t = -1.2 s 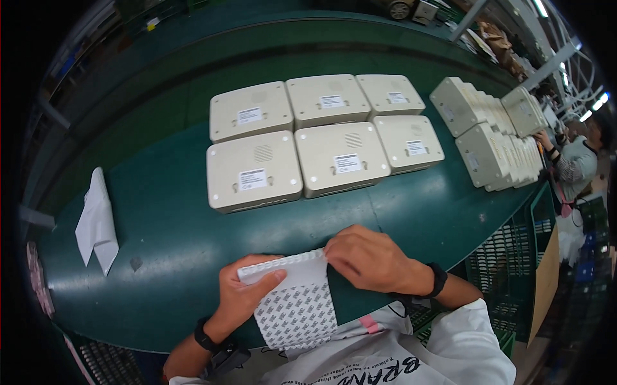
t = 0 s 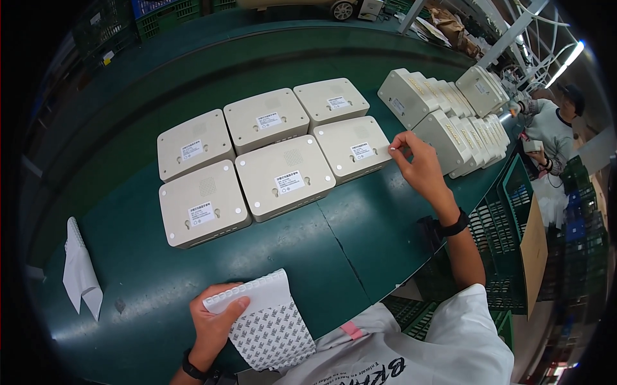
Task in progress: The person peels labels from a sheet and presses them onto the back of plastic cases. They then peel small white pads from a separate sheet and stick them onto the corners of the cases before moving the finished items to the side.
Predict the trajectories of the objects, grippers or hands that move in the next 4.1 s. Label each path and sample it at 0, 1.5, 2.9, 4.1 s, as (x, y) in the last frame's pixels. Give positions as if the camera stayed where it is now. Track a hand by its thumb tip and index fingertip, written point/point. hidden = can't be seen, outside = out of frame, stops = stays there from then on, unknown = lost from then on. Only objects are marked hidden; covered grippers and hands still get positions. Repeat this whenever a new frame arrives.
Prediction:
sheet of white adhesive pads: hidden hidden (268, 321) (257, 312)
beige plastic case: (353, 147) (353, 147) (356, 149) (271, 53)
right hand: (394, 151)/(397, 146) (379, 127)/(376, 121) (370, 128)/(366, 118) (286, 51)/(298, 52)

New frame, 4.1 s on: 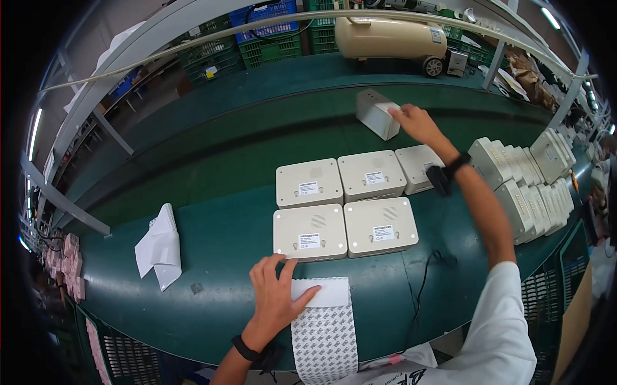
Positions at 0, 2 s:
sheet of white adhesive pads: (323, 327) (338, 308)
beige plastic case: (378, 115) (351, 186)
left hand: (311, 288)/(294, 261) outside

